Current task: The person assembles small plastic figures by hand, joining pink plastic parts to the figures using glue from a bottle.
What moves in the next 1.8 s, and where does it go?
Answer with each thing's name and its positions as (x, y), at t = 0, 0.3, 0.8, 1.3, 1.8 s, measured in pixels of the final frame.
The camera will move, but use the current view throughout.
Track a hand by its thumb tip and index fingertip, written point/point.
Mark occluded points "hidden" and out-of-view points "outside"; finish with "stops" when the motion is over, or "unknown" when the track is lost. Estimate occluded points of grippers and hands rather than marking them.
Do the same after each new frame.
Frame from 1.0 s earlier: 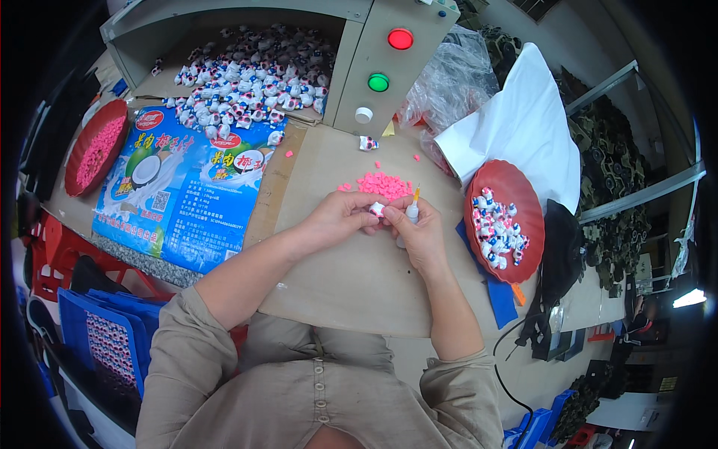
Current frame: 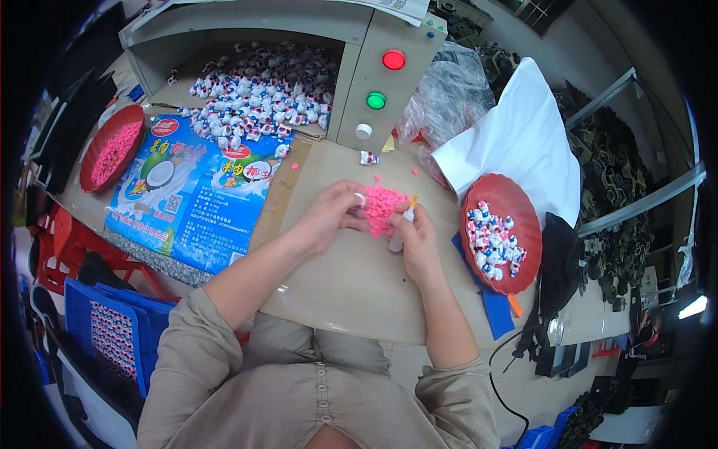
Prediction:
small glue bottle with yellow nozzle: (402, 229) (413, 218) (440, 211) (420, 221) (416, 222)
small white plastic figure: (360, 200) (355, 195) (346, 188) (349, 211) (351, 212)
small white plastic figure: (369, 158) (371, 157) (371, 184) (367, 208) (368, 209)
left hand: (365, 195)/(371, 200) (371, 163)/(354, 167) (374, 195)/(371, 181) (371, 222)/(374, 206) (370, 223)/(373, 204)
right hand: (393, 217)/(391, 214) (420, 210)/(411, 198) (440, 210)/(439, 202) (418, 221)/(422, 214) (414, 220)/(419, 215)

